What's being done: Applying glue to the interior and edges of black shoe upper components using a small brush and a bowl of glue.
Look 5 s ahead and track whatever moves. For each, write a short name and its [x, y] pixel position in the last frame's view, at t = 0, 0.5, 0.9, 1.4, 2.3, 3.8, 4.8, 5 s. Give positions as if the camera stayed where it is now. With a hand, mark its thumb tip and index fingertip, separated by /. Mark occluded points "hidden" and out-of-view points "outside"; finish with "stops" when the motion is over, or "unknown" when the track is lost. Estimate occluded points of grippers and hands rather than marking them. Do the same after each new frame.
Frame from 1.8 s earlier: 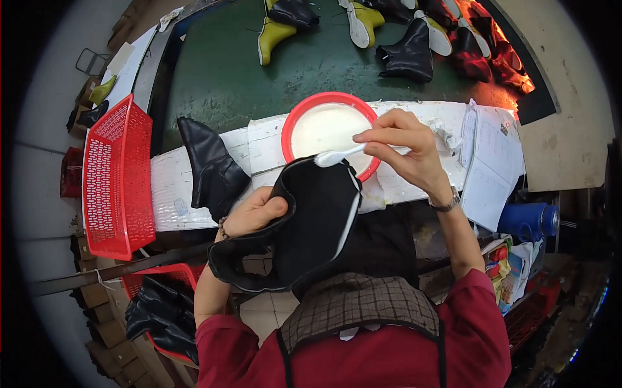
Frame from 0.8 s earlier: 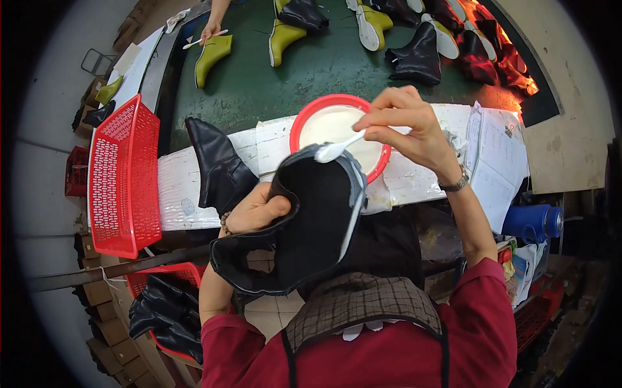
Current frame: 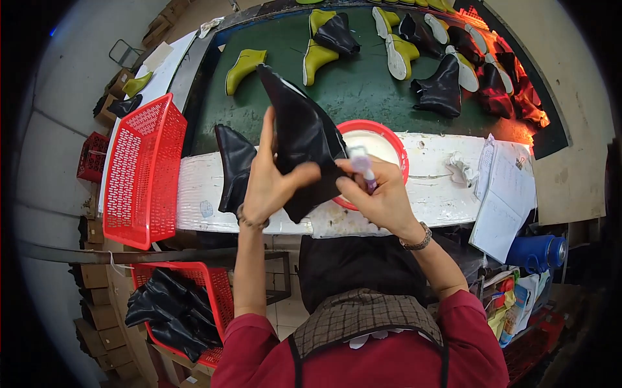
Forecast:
white and purple toothbrush: [365, 171] [402, 155] [406, 169] [398, 154] [395, 153] [402, 165] [386, 163] [388, 161]
black shoe upper: [303, 145] [279, 166] [302, 166] [343, 189] [321, 174] [270, 124] [310, 205] [304, 206]
left hand: [316, 167]/[270, 109] [301, 219]/[246, 162] [317, 229]/[265, 161] [321, 255]/[307, 182] [313, 251]/[268, 178] [280, 178]/[246, 142] [224, 249]/[265, 207] [221, 247]/[260, 208]
right hand: [340, 186]/[334, 176] [406, 165]/[408, 156] [411, 172]/[415, 165] [408, 157]/[407, 150] [403, 157]/[402, 146] [411, 175]/[411, 165] [400, 160]/[400, 147] [397, 163]/[394, 152]

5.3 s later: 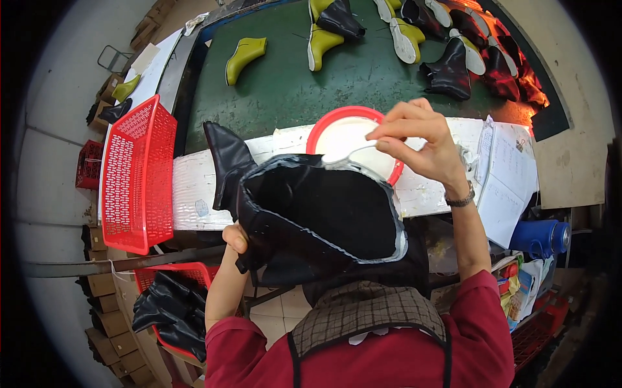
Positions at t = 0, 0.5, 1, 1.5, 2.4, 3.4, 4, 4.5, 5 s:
white and purple toothbrush: [367, 147] [371, 150] [415, 133] [438, 123] [431, 121] [371, 164] [383, 160] [366, 119] [365, 167]
black shoe upper: [313, 215] [295, 208] [281, 145] [373, 47] [390, 75] stops
black shoe upper: [227, 163] [227, 163] [227, 163] [227, 163] [236, 171] [317, 231] [306, 219] [295, 182] [290, 125]
left hand: [229, 250]/[267, 207] [220, 246]/[250, 203] [226, 206]/[243, 157] [361, 77]/[357, 47] [246, 159]/[205, 133] [319, 211]/[316, 205] [304, 187]/[304, 186] [287, 163]/[288, 150] [314, 159]/[261, 96]
right hand: [383, 144]/[376, 136] [378, 154]/[376, 142] [415, 148]/[409, 142] [434, 134]/[431, 133] [434, 134]/[430, 130] [382, 166]/[377, 155] [390, 163]/[387, 156] [361, 154]/[358, 127] [333, 180]/[326, 162]

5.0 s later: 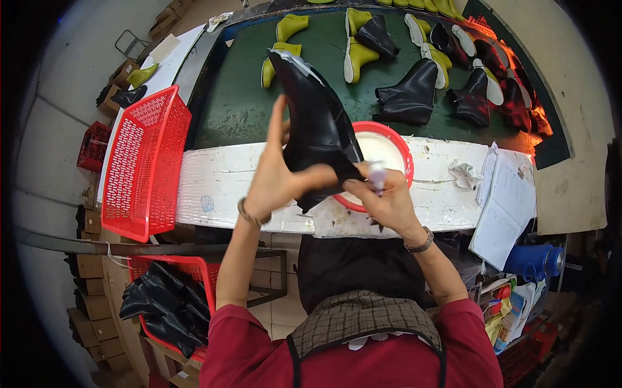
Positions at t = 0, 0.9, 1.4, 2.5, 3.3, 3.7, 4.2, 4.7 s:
white and purple toothbrush: [377, 179] [414, 179] [407, 157] [387, 188] [387, 187] [408, 174] [425, 152] [397, 133]
black shoe upper: [316, 131] [297, 148] [347, 168] [332, 133] [314, 112] [297, 167] [311, 180] [341, 181]
left hand: [331, 166]/[286, 100] [299, 191]/[262, 149] [323, 221]/[315, 176] [331, 189]/[278, 141] [304, 153]/[279, 134] [255, 207]/[260, 196] [273, 215]/[286, 193] [302, 222]/[309, 210]
right hand: [346, 189]/[341, 171] [421, 183]/[424, 178] [414, 162]/[413, 153] [395, 193]/[397, 179] [402, 197]/[398, 192] [415, 175]/[419, 169] [425, 168]/[428, 153] [368, 203]/[396, 136]

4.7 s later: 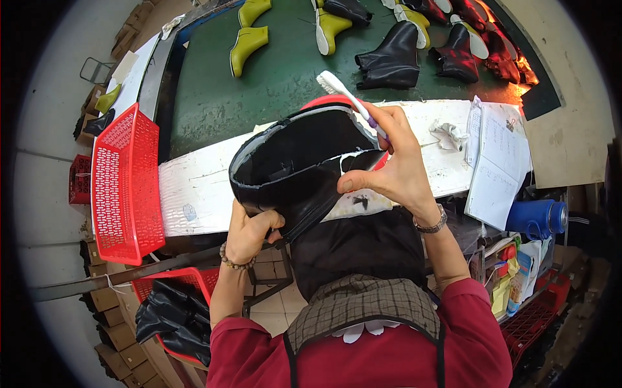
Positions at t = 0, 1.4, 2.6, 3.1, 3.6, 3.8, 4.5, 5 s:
white and purple toothbrush: [356, 104] [382, 145] [395, 144] [405, 141] stops
black shoe upper: [301, 170] [287, 189] [278, 32] [305, 17] stops
black shoe upper: hidden hidden hidden hidden hidden [176, 342] [140, 339] [307, 255]
left hand: [275, 217]/[280, 204] [234, 228]/[240, 199] [280, 47]/[282, 44] [245, 97]/[252, 79] [163, 335]/[152, 337] [182, 340]/[187, 351] [144, 347]/[147, 352] [315, 239]/[330, 237]
right hand: [336, 188]/[357, 107] [384, 154]/[381, 139] [387, 159]/[395, 135] [451, 122]/[461, 115] [461, 107]/[465, 108] [456, 103]/[463, 112] [466, 98]/[463, 108] [318, 218]/[309, 189]

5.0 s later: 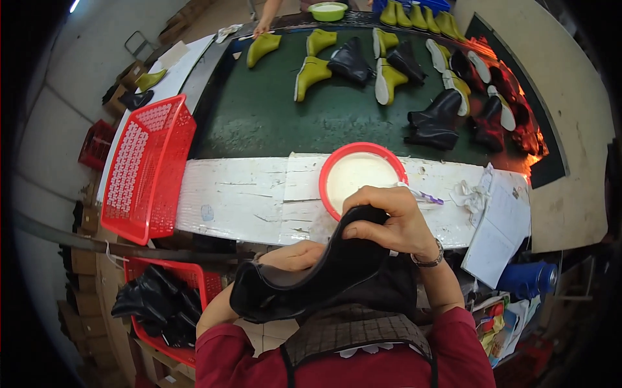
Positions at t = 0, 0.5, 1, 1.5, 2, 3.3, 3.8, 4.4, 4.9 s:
white and purple toothbrush: [420, 195] [420, 195] [419, 193] [404, 190] [403, 191] [408, 188] [392, 203] [390, 203] [377, 225]
black shoe upper: [321, 272] [344, 261] [313, 206] [300, 202] [311, 240] [308, 205] [308, 190] [294, 152] [302, 146]
left hand: [328, 261]/[340, 263] [344, 281]/[341, 250] [312, 226]/[304, 200] [288, 205]/[289, 193] [295, 219]/[305, 219] [286, 214]/[294, 199] [284, 200]/[294, 189] [282, 189]/[274, 165] [282, 155]/[257, 132]
right hand: [343, 238]/[341, 213] [351, 209]/[355, 201] [428, 196]/[425, 183] [416, 194]/[418, 187] [409, 198]/[410, 187] [416, 195]/[417, 189] [397, 205]/[398, 193] [397, 209]/[398, 196] [386, 230]/[387, 214]

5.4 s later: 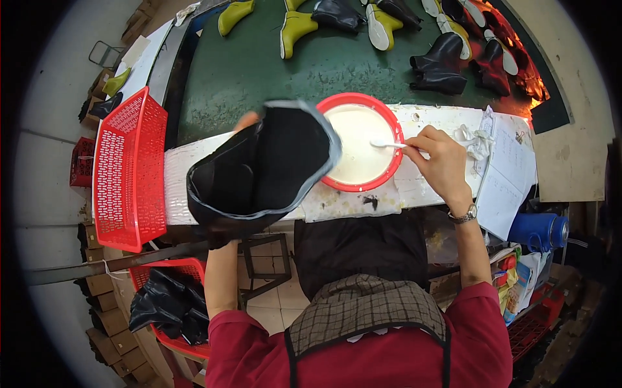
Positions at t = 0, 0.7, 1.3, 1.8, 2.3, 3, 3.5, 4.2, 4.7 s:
white and purple toothbrush: [398, 145] [376, 142] [325, 132] [426, 70] [437, 113] [439, 119] [429, 113] stops
black shoe upper: [260, 173] [281, 188] [327, 212] [244, 136] [285, 57] [346, 62] stops
left hand: [248, 145]/[230, 110] [271, 153]/[255, 117] [304, 155]/[288, 121] [237, 119]/[223, 99] [281, 41]/[254, 22] [276, 71]/[270, 69] [232, 161]/[219, 164] [208, 179]/[209, 197] [205, 184]/[212, 198]
right hand: [405, 149]/[411, 143] [386, 148]/[380, 135] [337, 134]/[333, 124] [416, 86]/[407, 86] [430, 121]/[427, 131] [428, 127]/[427, 135] [421, 122]/[423, 128] stops

